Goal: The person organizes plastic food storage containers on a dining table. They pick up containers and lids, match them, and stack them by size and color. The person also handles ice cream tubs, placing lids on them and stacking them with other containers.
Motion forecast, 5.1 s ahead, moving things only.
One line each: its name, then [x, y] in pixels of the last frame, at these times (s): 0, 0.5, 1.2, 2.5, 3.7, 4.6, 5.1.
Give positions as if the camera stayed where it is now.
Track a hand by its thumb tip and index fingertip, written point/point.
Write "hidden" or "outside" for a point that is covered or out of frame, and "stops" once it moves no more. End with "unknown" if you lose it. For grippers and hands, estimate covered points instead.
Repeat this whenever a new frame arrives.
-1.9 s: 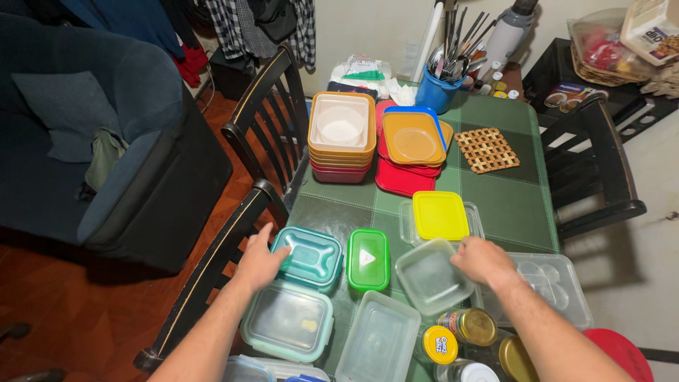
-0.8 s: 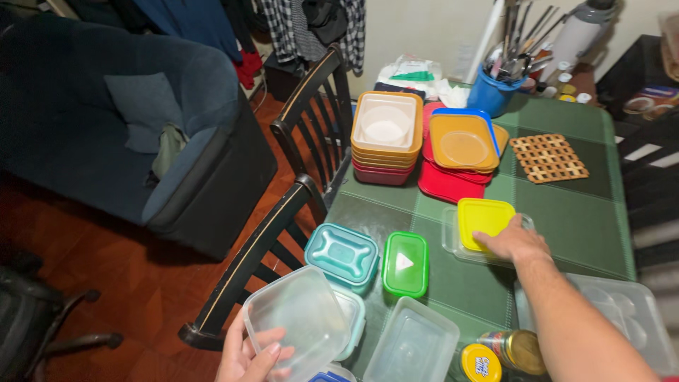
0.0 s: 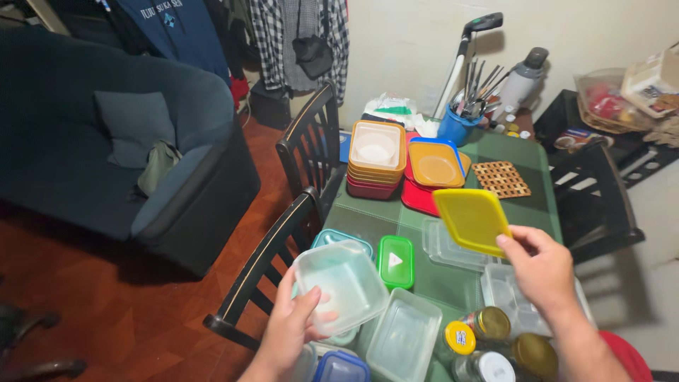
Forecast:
clear square container: [341, 285] [342, 312] [355, 289] [380, 245] [350, 225] [362, 218] [347, 255]
yellow square lid: [472, 221] [352, 298] [339, 292] [376, 243] [350, 216] [362, 208] [346, 245]
container with green lid: [396, 262] [396, 262] [396, 262] [396, 262] [396, 262] [403, 252] [417, 238]
left hand: [313, 290]/[300, 265] [304, 297]/[312, 273] [306, 290]/[313, 245] [326, 225]/[343, 216] [336, 212]/[327, 221] [336, 216]/[335, 217] [315, 254]/[313, 257]
right hand: [502, 242]/[502, 233] [384, 354]/[382, 330] [375, 362]/[374, 325] [387, 262]/[402, 225] [451, 305]/[454, 292] [386, 267]/[408, 247] [399, 259]/[428, 226]

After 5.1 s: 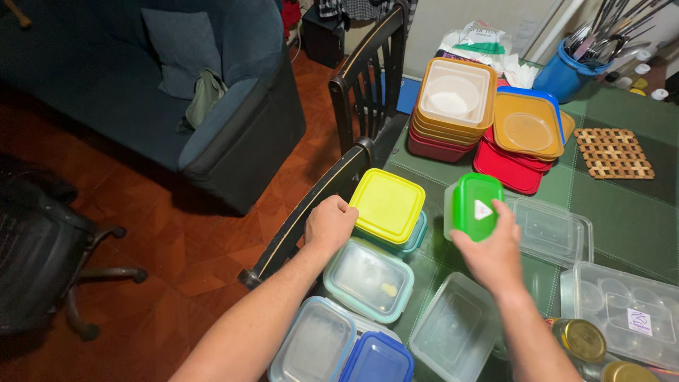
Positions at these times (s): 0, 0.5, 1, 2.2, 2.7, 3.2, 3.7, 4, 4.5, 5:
container with green lid: [476, 209] [369, 269] [360, 274] stops
clear rectangular container: [457, 328] [457, 328] [457, 328] [463, 315] [471, 312] [468, 332] [483, 347] [521, 334] [550, 344] [546, 366]
clear rectangular lid: [545, 230] [545, 230] [545, 230] [533, 221] [616, 194] [596, 373] [498, 332] [520, 318] [549, 328] [542, 350]
left hand: [351, 211]/[347, 213] [354, 213]/[349, 194] [352, 208]/[347, 183] [430, 297]/[432, 286] [451, 299]/[441, 289] [455, 297]/[446, 279] [454, 291]/[448, 264] [490, 293]/[475, 249] [534, 313]/[520, 253] [545, 342]/[530, 266]
right hand: [453, 232]/[499, 197] [381, 312]/[372, 251] [439, 295]/[445, 252] [516, 243]/[518, 232] [609, 216]/[619, 215] outside [578, 326]/[552, 296] [581, 314]/[570, 269] [612, 327]/[570, 287] [638, 330]/[656, 275]

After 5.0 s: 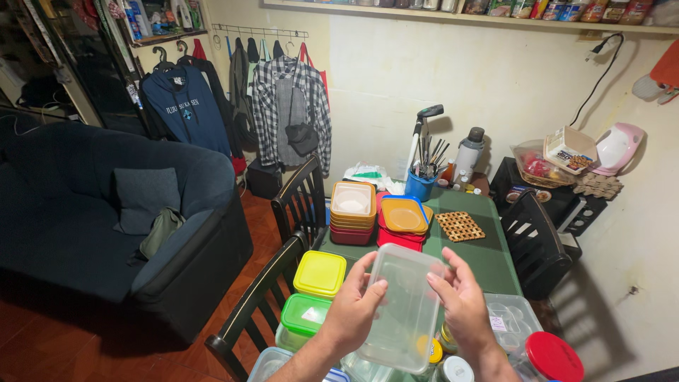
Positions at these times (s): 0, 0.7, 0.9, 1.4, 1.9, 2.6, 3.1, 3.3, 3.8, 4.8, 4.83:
clear rectangular container: [401, 310] [391, 328] [393, 327] [382, 305] [380, 283] [368, 245] [373, 264] [365, 264] [372, 291] [379, 289] [379, 288]
clear rectangular lid: [402, 306] [390, 321] [392, 321] [382, 300] [381, 276] [367, 240] [373, 258] [365, 258] [373, 268] [377, 256] [377, 256]
left hand: [384, 284]/[378, 256] [388, 299]/[401, 265] [396, 288]/[399, 264] [374, 265]/[377, 243] [359, 244]/[362, 225] [331, 227]/[334, 217] [335, 233]/[325, 216] [333, 242]/[339, 245] [360, 259]/[347, 247] [352, 262]/[344, 247] [352, 261]/[344, 247]
right hand: [433, 275]/[442, 251] [415, 274]/[403, 264] [416, 274]/[405, 261] [430, 267]/[418, 258] [407, 283]/[398, 266] [383, 285]/[398, 249] [395, 309]/[393, 273] [400, 297]/[400, 264] [411, 284]/[409, 248] [431, 273]/[432, 258] [432, 273]/[435, 257]

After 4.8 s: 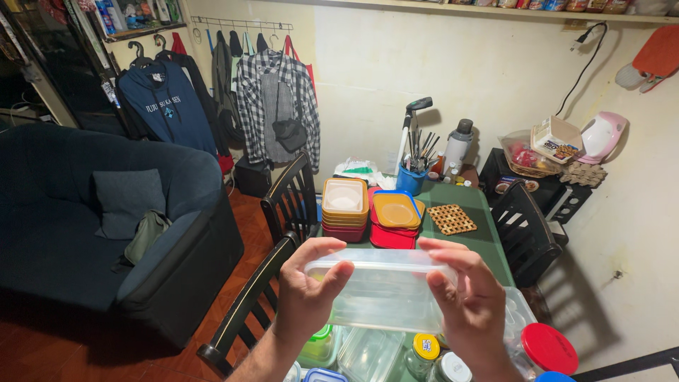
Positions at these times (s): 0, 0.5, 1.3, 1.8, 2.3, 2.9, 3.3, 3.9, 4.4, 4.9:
clear rectangular container: [382, 296] [380, 297] [381, 272] [399, 284] [429, 241] [387, 303] [373, 306] stops
clear rectangular lid: [380, 262] [377, 261] [380, 265] [399, 279] [429, 237] [386, 298] [373, 302] stops
clear rectangular container: [370, 354] [370, 354] [370, 354] [370, 354] [370, 354] [389, 327] [399, 341] [405, 330] [381, 300] [355, 282]
clear rectangular lid: [438, 268] [438, 268] [438, 268] [438, 268] [438, 268] [438, 268] [428, 252] [430, 257] [427, 259] [419, 232]
left hand: [351, 265]/[341, 249] [345, 267]/[338, 252] [329, 244]/[343, 241] [352, 267]/[352, 263] outside/[439, 369] [391, 351]/[382, 334] [374, 345]/[373, 334] [375, 335]/[371, 333] [358, 291]/[354, 279] [340, 272]/[332, 263]
right hand: [433, 276]/[436, 258] [442, 275]/[445, 263] [446, 257]/[434, 226] [425, 270]/[429, 242] [439, 239]/[438, 219] [399, 277]/[392, 265] [413, 269]/[413, 262] [419, 291]/[419, 279] [413, 302]/[415, 297] [416, 261]/[422, 258]

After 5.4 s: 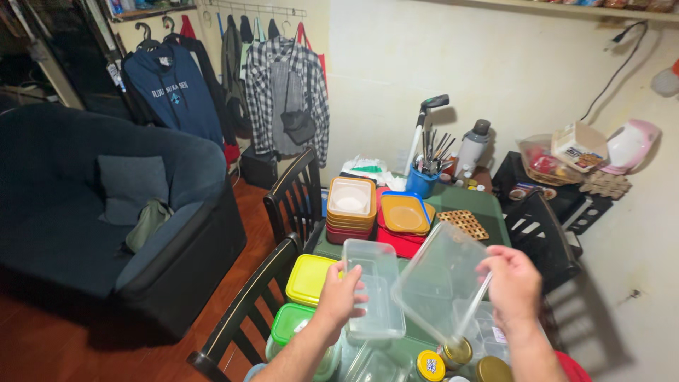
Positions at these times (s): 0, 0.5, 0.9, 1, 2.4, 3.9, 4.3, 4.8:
clear rectangular container: [372, 289] [408, 316] [406, 309] [404, 309] [370, 298] [373, 307] [366, 308] [362, 301]
clear rectangular lid: [445, 282] [416, 319] [408, 316] [406, 317] [373, 290] [378, 289] [376, 284] [366, 275]
left hand: [359, 269]/[352, 265] [379, 269]/[389, 262] [389, 287]/[387, 255] [388, 287]/[388, 253] [348, 262]/[333, 244] [365, 279]/[362, 261] [360, 257]/[357, 239] [341, 252]/[345, 241]
right hand: [485, 257]/[484, 247] [444, 260]/[439, 254] [442, 258]/[432, 242] [442, 260]/[425, 246] [417, 284]/[409, 266] [389, 283]/[390, 258] [390, 282]/[399, 251] [404, 268]/[396, 251]

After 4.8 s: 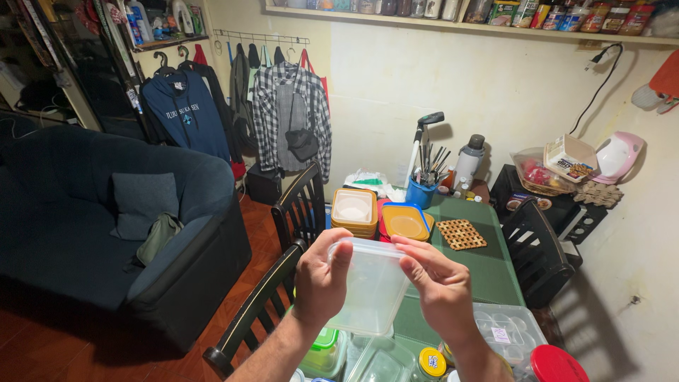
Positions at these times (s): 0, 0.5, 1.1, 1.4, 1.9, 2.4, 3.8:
clear rectangular container: [367, 292] [369, 303] [378, 252] [384, 261] [390, 301] [379, 308] [375, 304]
clear rectangular lid: [370, 261] [370, 292] [378, 245] [384, 255] [389, 296] [378, 304] [376, 299]
clear rectangular container: [383, 363] [383, 363] [383, 363] [383, 363] [396, 363] [399, 368] [373, 309]
clear rectangular lid: hidden hidden hidden [436, 280] [436, 280] [436, 280] [461, 266]
left hand: [348, 245]/[351, 239] [347, 244]/[356, 248] [367, 267]/[369, 264] [374, 273]/[374, 275] outside/[388, 368] outside/[379, 381] [350, 292]/[343, 296]
right hand: [404, 262]/[397, 248] [409, 258]/[394, 245] [405, 271]/[395, 264] [408, 280]/[399, 277] [409, 308]/[412, 311] [400, 308]/[409, 314] [498, 259]/[490, 261]

